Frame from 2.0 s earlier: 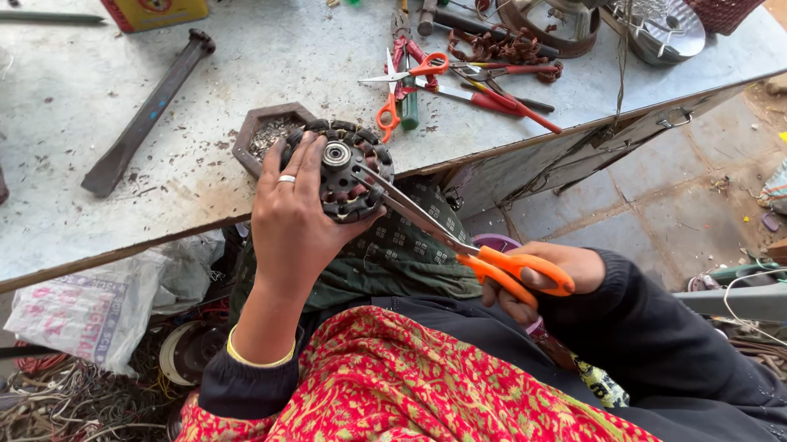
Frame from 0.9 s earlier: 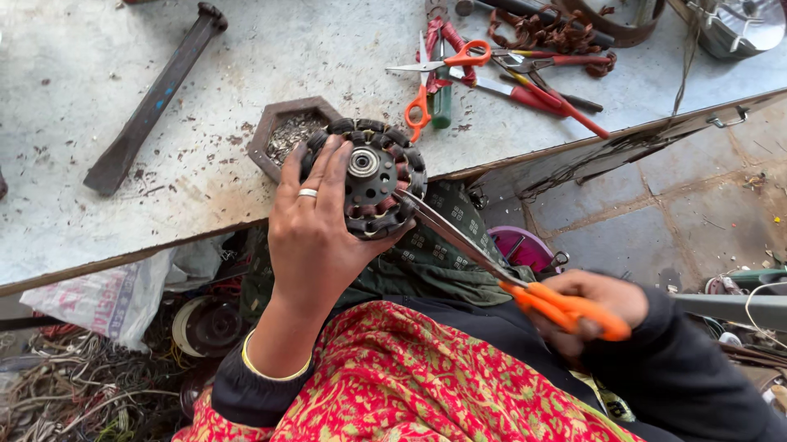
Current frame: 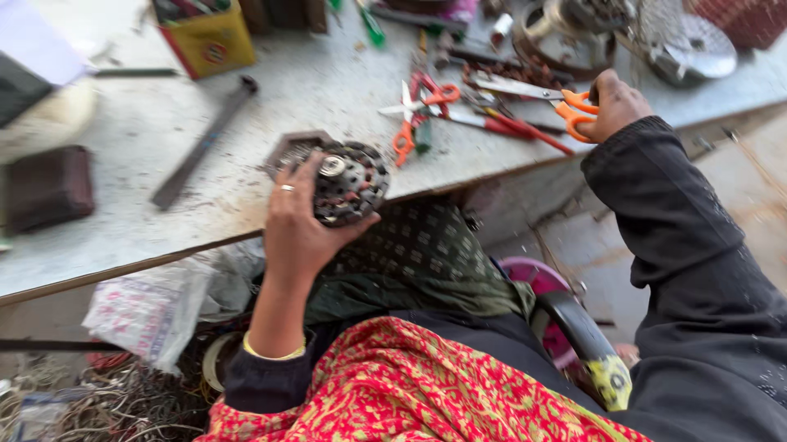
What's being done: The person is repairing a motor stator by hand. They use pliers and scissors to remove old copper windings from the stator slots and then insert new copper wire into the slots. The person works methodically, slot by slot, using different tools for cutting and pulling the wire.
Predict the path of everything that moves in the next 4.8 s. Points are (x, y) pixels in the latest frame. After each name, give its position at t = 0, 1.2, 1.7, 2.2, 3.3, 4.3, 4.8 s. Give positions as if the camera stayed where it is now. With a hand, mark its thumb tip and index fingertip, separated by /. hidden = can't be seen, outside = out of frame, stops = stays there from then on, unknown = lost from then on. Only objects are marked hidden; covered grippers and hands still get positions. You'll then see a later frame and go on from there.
red-handled cutting pliers: (519, 120) (616, 51) (457, 221) (416, 315) (419, 240) (429, 247) (427, 251)
right hand: (571, 122)/(598, 95) (663, 99)/(621, 82) (526, 247)/(447, 202) (471, 359)/(425, 356) (453, 262)/(425, 238) (459, 285)/(425, 241) (447, 263)/(424, 243)

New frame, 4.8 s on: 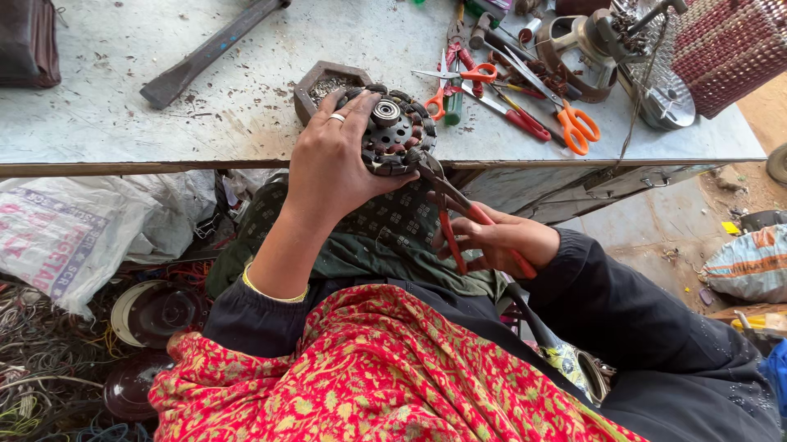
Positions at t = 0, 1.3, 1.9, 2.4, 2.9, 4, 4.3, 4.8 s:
round black motor stator: (387, 129) (395, 129) (400, 126) (407, 128) (404, 127) (407, 130) stops
red-handled cutting pliers: (461, 212) (449, 214) (444, 217) (442, 217) (441, 213) (425, 232) (428, 234) (421, 231)
left hand: (412, 174)/(372, 93) (421, 171)/(377, 94) (422, 171)/(383, 89) (418, 171)/(394, 91) (411, 171)/(392, 94) (418, 177)/(397, 95) (414, 176)/(396, 96) (418, 183)/(401, 99)
right hand: (477, 228)/(442, 209) (443, 234)/(434, 239) (443, 240)/(433, 238) (452, 238)/(416, 227) (441, 235)/(427, 237) (421, 254)/(427, 207) (429, 264)/(412, 227) (430, 264)/(406, 238)

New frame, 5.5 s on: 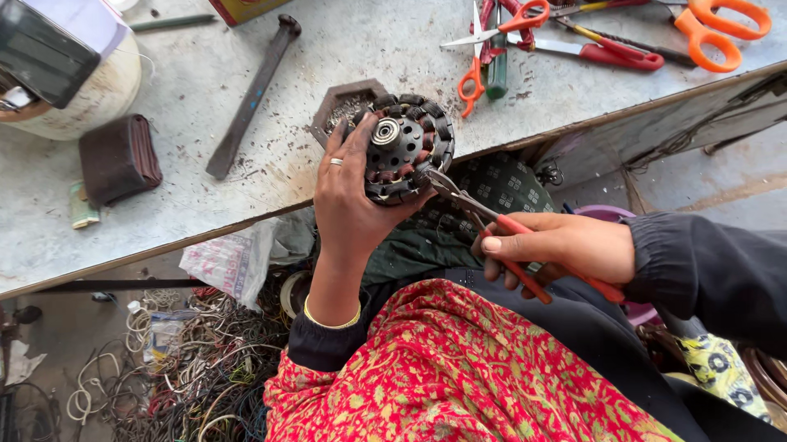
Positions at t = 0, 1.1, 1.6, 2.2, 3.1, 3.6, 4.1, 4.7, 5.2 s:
round black motor stator: (398, 147) (398, 153) (401, 163) stops
red-handled cutting pliers: (494, 226) (476, 228) (467, 241) (467, 255) (540, 219) (529, 219) (529, 224) (524, 224) (518, 226)
left hand: (432, 187)/(371, 119) (432, 192)/(367, 122) (431, 204)/(376, 134) (432, 204)/(376, 132) (426, 201)/(373, 130) stops
right hand: (489, 241)/(484, 256) (480, 262)/(477, 254) (478, 264)/(466, 256) (474, 287)/(452, 240) (529, 256)/(522, 215) (523, 256)/(513, 220) (521, 258)/(511, 219) (517, 260)/(510, 220) (514, 263)/(509, 219)

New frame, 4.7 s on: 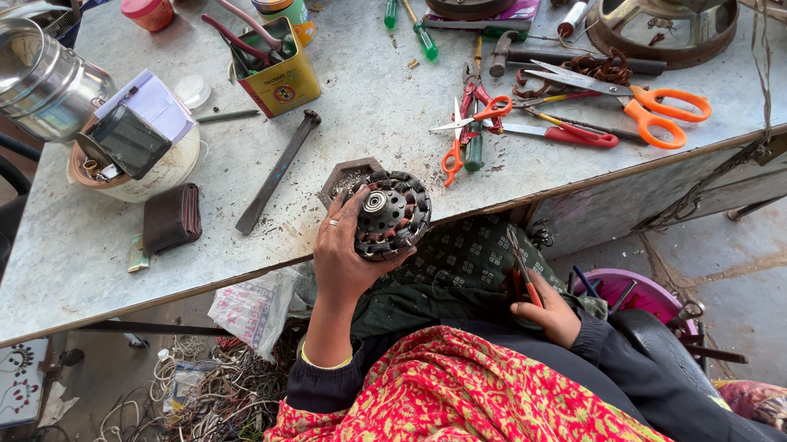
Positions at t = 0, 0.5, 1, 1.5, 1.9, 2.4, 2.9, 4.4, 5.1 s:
round black motor stator: (386, 215) (387, 214) (388, 214) (384, 209) (378, 192) (380, 194) (370, 146) (376, 136) (377, 140)
large orange-handled scissors: (631, 96) (631, 96) (631, 96) (631, 96) (631, 96) (631, 96) (631, 96) (631, 96) (646, 81)
red-handled cutting pliers: (523, 273) (518, 275) (518, 281) (517, 281) (512, 289) (513, 288) (515, 286) (455, 106) (453, 106)
left hand: (413, 246)/(366, 191) (413, 247)/(366, 192) (415, 247)/(365, 190) (410, 240)/(364, 188) (397, 213)/(354, 172) (392, 212)/(356, 175) (380, 164)/(347, 129) (389, 186)/(345, 150) (388, 188)/(350, 159)
right hand: (516, 307)/(511, 269) (514, 310)/(511, 269) (512, 314)/(507, 272) (512, 315)/(509, 270) (510, 321)/(508, 273) (509, 320)/(504, 272) (510, 318)/(508, 268) (510, 112)/(505, 99) (652, 113)/(670, 74)

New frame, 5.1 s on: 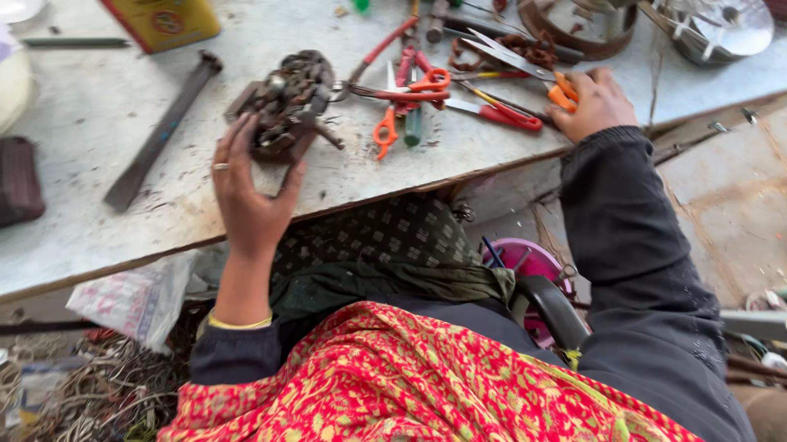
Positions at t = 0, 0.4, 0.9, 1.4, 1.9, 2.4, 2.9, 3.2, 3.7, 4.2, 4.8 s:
round black motor stator: (291, 101) (293, 92) (290, 91) (290, 96) (284, 93) (288, 99) (274, 109) (273, 112) (272, 114) (270, 113) (278, 100)
large orange-handled scissors: (553, 81) (596, 19) outside outside outside hidden hidden hidden hidden hidden hidden
left hand: (303, 160)/(254, 120) (303, 156)/(255, 113) (302, 157)/(252, 111) (294, 162)/(251, 124) (290, 158)/(250, 121) (292, 160)/(247, 120) (287, 151)/(233, 119) (284, 155)/(229, 124) (284, 159)/(233, 126) (277, 165)/(229, 128) (270, 174)/(233, 137)
right hand: (554, 112)/(571, 78) (594, 51)/(595, 0) outside outside outside outside (422, 133)/(422, 114) (428, 136)/(426, 123) (441, 127)/(437, 115) (438, 124)/(431, 113) (396, 88)/(394, 74)

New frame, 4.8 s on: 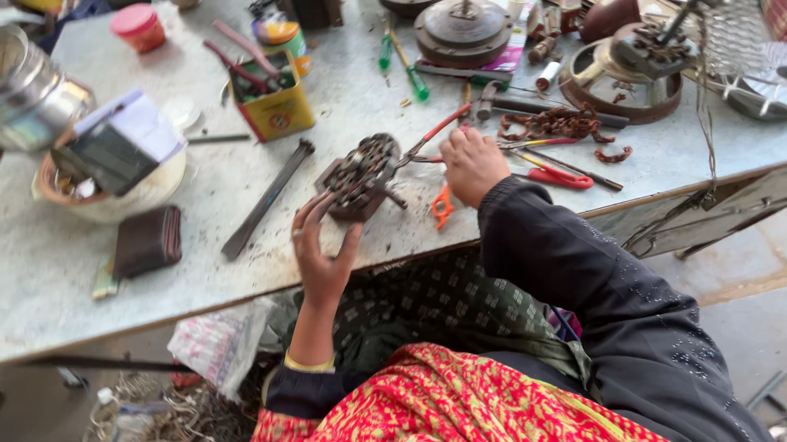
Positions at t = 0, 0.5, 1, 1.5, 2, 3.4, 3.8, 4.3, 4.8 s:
red-handled cutting pliers: (435, 145) (534, 77) (452, 242) (483, 253) (431, 234) (433, 262) (427, 273) stops
left hand: (355, 226)/(331, 200) (332, 254)/(296, 228) (419, 248)/(430, 233) (459, 251)/(466, 242) (401, 254)/(391, 219) (385, 217)/(354, 177) stops
right hand: (452, 160)/(449, 149) (548, 134)/(547, 117) (484, 270)/(457, 256) (524, 300)/(462, 277) (467, 290)/(420, 243) (453, 311)/(437, 257) (440, 316)/(424, 261) stops

